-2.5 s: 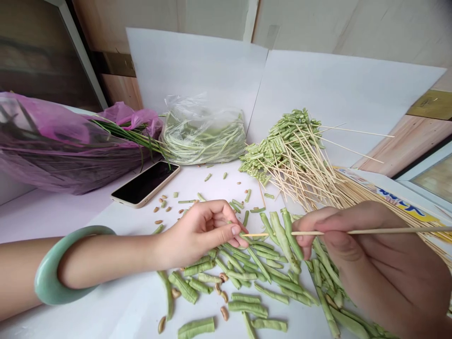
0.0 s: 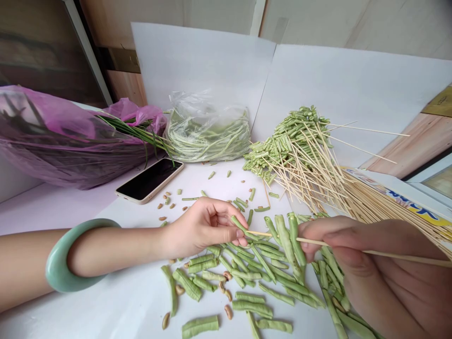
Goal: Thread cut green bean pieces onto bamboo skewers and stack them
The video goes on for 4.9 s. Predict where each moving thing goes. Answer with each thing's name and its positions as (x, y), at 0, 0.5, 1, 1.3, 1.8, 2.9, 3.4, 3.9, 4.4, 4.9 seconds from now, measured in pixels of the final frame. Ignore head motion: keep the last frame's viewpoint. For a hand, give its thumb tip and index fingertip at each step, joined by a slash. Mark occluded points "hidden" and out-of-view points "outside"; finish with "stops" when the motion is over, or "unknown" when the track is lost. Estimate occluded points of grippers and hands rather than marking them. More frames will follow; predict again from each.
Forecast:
bamboo skewer with green bean pieces: hidden (340, 254) (341, 231) (342, 229) (344, 238) (335, 225) (326, 258) (328, 223) (360, 167) (349, 182)
green bean piece: (242, 227) (239, 230) (236, 230) (235, 230) (235, 234) (244, 218) (241, 228) (255, 214) hidden hidden
left hand: (249, 236)/(249, 230) (251, 242)/(247, 236) (248, 242)/(246, 236) (246, 242)/(247, 236) (246, 246)/(248, 241) (251, 227)/(244, 223) (250, 232)/(240, 231) (247, 224)/(242, 219) (237, 241)/(247, 234) (251, 290)/(270, 263)

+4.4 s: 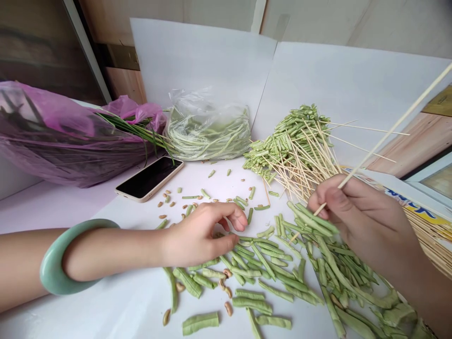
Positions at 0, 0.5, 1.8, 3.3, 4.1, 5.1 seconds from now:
bamboo skewer with green bean pieces: (360, 166) (349, 180) (354, 182) (353, 187) (357, 178) (323, 226)
green bean piece: hidden hidden hidden hidden (280, 223) (252, 207)
green bean piece: hidden hidden hidden hidden (263, 235) (232, 200)
left hand: (237, 238)/(247, 232) (250, 287)/(269, 261) (250, 304)/(268, 278) (251, 311)/(268, 283) (249, 239)/(250, 228) (239, 203)/(236, 200)
right hand: (319, 189)/(314, 207) (299, 210)/(303, 235) (301, 218)/(308, 243) (299, 222)/(307, 246) (312, 195)/(310, 203) (287, 219)/(297, 221)

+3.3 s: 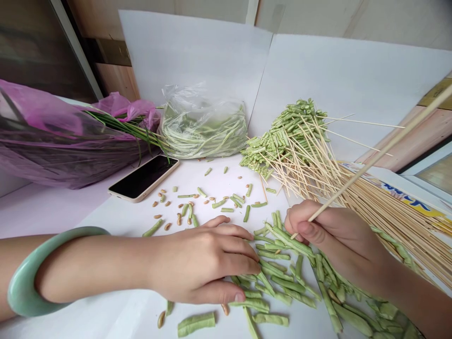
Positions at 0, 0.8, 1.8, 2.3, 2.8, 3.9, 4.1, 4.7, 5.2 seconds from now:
bamboo skewer with green bean pieces: (350, 182) (354, 172) (319, 223) (317, 236) (319, 238) (314, 233) (313, 231) (357, 184) (340, 186)
green bean piece: hidden (276, 221) (247, 204) (243, 210) (241, 212) (235, 211) (234, 210) hidden hidden
green bean piece: hidden (259, 233) (227, 198) (225, 208) (227, 214) (229, 210) (228, 208) (264, 195) (262, 198)
left hand: (247, 310)/(265, 281) (245, 238)/(246, 226) (234, 201)/(231, 198) (236, 208)/(228, 210) (238, 217)/(228, 212) (247, 222)/(238, 223) (247, 224)/(241, 225) (206, 167)/(203, 182) (187, 195)/(187, 197)
right hand: (295, 219)/(303, 243) (308, 191)/(306, 199) (282, 217)/(292, 218) (276, 229)/(284, 236) (272, 232)/(282, 237) (269, 227)/(276, 229) (269, 225)/(277, 226) (298, 189)/(299, 190) (296, 190)/(297, 191)

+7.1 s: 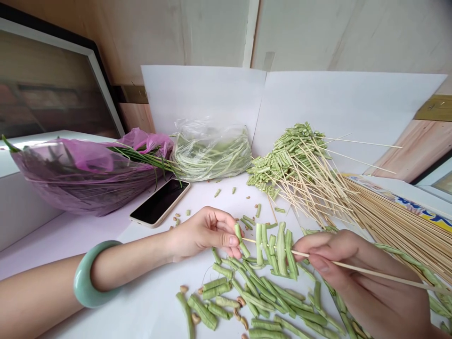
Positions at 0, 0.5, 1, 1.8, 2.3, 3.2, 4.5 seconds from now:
bamboo skewer with green bean pieces: (332, 263) (328, 263) (328, 270) (324, 284) (323, 251) (323, 267) (316, 263)
green bean piece: (259, 243) (257, 243) (256, 246) (251, 247) (254, 236) (249, 244) (245, 243)
green bean piece: (241, 240) (240, 240) (240, 241) (237, 238) (240, 230) (238, 235) (240, 235)
right hand: (315, 255)/(319, 270) (311, 254)/(319, 271) (314, 268)/(317, 281) (300, 275)/(305, 289) (299, 242)/(306, 260) (294, 254)/(301, 271) (283, 256)/(293, 270)

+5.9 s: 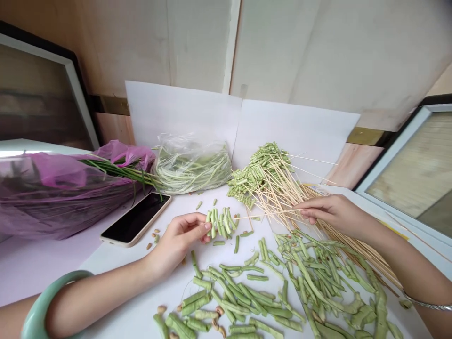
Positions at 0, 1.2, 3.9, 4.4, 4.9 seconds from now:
left hand: (216, 224)/(213, 232) (214, 228)/(215, 223) (217, 238)/(217, 240) (218, 242)/(217, 245) (212, 264)/(222, 260)

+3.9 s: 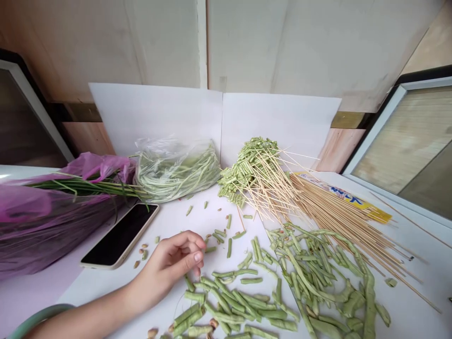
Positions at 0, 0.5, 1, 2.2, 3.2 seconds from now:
bare bamboo skewer: hidden hidden (290, 225) (294, 237) (287, 277)
left hand: (204, 250)/(206, 250) (204, 256)/(206, 256) (201, 277)/(212, 272) (241, 320)/(258, 303) (238, 309)/(247, 295)

